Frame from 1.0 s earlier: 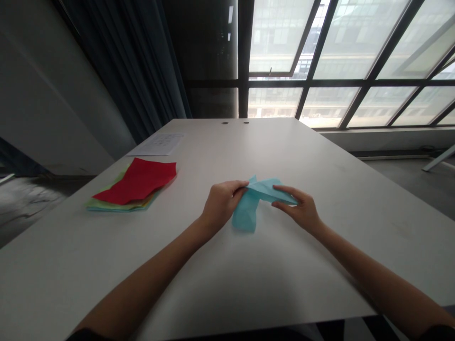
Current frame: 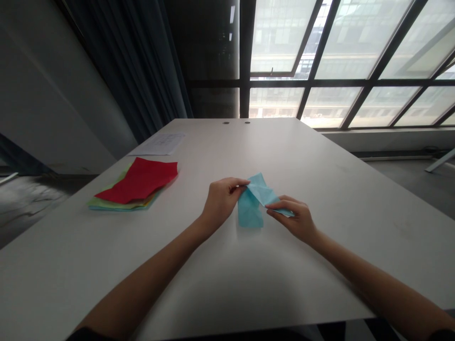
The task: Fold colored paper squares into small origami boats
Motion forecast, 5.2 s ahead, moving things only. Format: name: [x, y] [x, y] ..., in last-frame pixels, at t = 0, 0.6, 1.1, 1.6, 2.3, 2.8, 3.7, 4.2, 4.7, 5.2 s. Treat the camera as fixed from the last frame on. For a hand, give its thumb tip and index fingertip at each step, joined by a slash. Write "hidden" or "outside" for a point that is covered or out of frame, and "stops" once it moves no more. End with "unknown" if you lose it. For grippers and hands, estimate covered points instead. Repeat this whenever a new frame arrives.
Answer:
light blue origami paper: [257, 198] [257, 197] [257, 198] [262, 203] [249, 194] [247, 197] [248, 197] [248, 191] stops
left hand: [243, 188]/[251, 183] [243, 187]/[252, 186] [243, 187]/[247, 182] [250, 184]/[253, 188] [242, 182]/[239, 184] [240, 181]/[237, 179] [243, 189]/[246, 188] [246, 188]/[246, 185] [249, 193]/[251, 189] [246, 197]/[242, 182]
right hand: [270, 212]/[266, 208] [266, 212]/[260, 206] [267, 216]/[262, 210] [289, 187]/[280, 189] [261, 191]/[262, 186] [259, 185]/[258, 185] [257, 195]/[252, 193] [258, 191]/[254, 190] [258, 195]/[262, 197] [258, 196]/[265, 198]

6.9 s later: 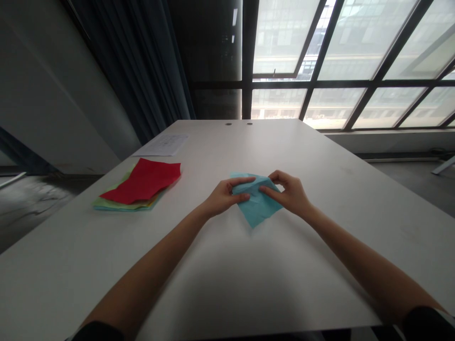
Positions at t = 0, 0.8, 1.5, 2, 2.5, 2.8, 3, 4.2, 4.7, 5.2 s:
light blue origami paper: [256, 197] [256, 192] [251, 185] [253, 187] [262, 190] [265, 190] [266, 189] [256, 187] [258, 197] [253, 190]
left hand: [251, 198]/[255, 179] [252, 194]/[254, 183] [248, 195]/[254, 192] [250, 203]/[257, 200] [252, 208]/[256, 205] [252, 207]/[255, 205] [253, 207]/[253, 206] [250, 200]/[252, 199] [249, 196]/[252, 193] [246, 190]/[250, 185]
right hand: [263, 188]/[269, 186] [263, 188]/[268, 187] [263, 197]/[259, 196] [263, 203]/[259, 190] [270, 181]/[266, 178] [274, 180]/[283, 185] [274, 179]/[285, 187] [261, 195]/[261, 176] [261, 191]/[263, 178] [260, 195]/[259, 188]

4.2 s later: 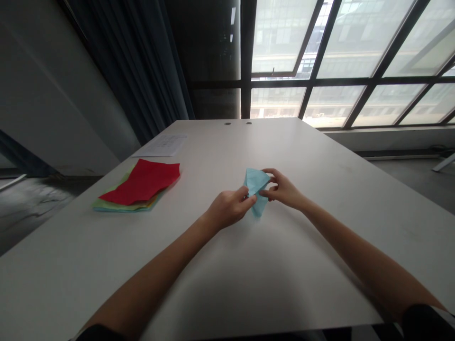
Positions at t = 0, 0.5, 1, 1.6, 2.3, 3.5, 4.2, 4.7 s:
light blue origami paper: [257, 188] [258, 198] [254, 190] [258, 199] [259, 198] [256, 180] [262, 197] [258, 197]
left hand: [250, 201]/[252, 199] [249, 197]/[252, 194] [246, 191]/[250, 186] [251, 190]/[250, 186] [244, 194]/[249, 186] [238, 178]/[238, 174] [245, 187]/[247, 181] [245, 187]/[248, 185]
right hand: [261, 195]/[261, 176] [261, 191]/[263, 178] [261, 195]/[260, 188] [263, 199]/[260, 193] [265, 188]/[263, 191] [269, 183]/[276, 174] [268, 182]/[267, 174] [266, 190]/[265, 185]

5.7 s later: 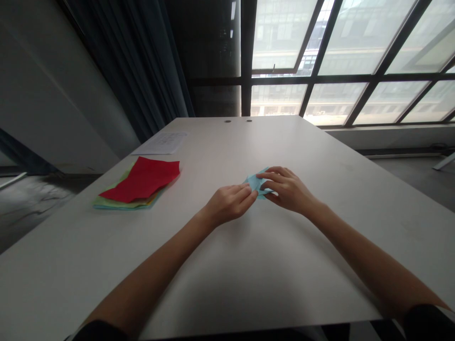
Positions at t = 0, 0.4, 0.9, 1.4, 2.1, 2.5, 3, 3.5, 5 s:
light blue origami paper: [258, 185] [257, 197] [257, 197] [254, 198] [250, 193] [250, 195] [249, 194] [247, 189] [252, 208]
left hand: [251, 199]/[255, 196] [250, 188]/[251, 175] [250, 185]/[248, 180] [249, 190]/[253, 187] [248, 186]/[249, 181] [247, 183]/[249, 178] [247, 185]/[249, 177] [242, 179]/[241, 168] [260, 222]/[249, 192]
right hand: [265, 192]/[263, 191] [263, 188]/[264, 188] [262, 184]/[260, 184] [263, 190]/[263, 182] [263, 182]/[263, 180] [261, 187]/[259, 184] [260, 186]/[258, 185] [257, 188]/[253, 197] [255, 210]/[249, 195]

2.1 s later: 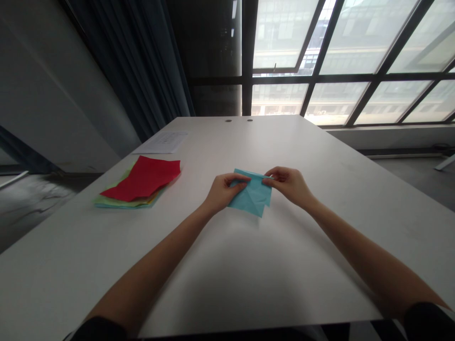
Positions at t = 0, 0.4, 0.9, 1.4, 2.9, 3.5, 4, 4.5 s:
light blue origami paper: [251, 192] [250, 194] [249, 193] [247, 188] [253, 207] [250, 206] [254, 202] [255, 207]
left hand: [248, 184]/[250, 180] [248, 182]/[250, 176] [248, 184]/[250, 176] [243, 178]/[242, 167] [261, 221]/[249, 191] [256, 221]/[239, 191] [252, 219]/[245, 189] [248, 207]/[250, 192]
right hand: [263, 181]/[264, 179] [261, 185]/[259, 183] [261, 185]/[259, 183] [258, 187]/[254, 196] [256, 209]/[249, 194] unknown

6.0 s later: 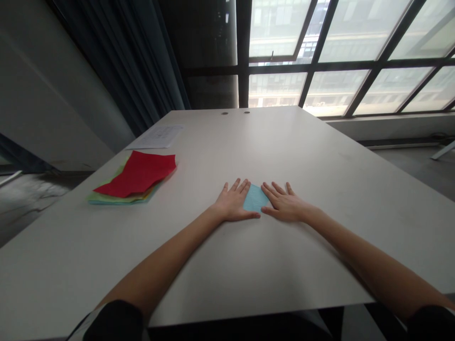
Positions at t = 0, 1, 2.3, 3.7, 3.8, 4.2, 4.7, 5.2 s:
light blue origami paper: [255, 199] [258, 199] [255, 187] [255, 193] stops
left hand: [259, 216]/[251, 182] [254, 201]/[254, 186] [250, 195]/[243, 189] [246, 197]/[241, 193] [245, 197]/[242, 194] [244, 198]/[243, 198] [257, 207]/[254, 198] [257, 207]/[245, 203]
right hand: [262, 209]/[261, 186] [262, 198]/[255, 187] [268, 191]/[266, 181] [270, 193]/[267, 187] [272, 192]/[268, 191] [272, 197]/[266, 197] [261, 203]/[257, 196] [268, 198]/[268, 196]

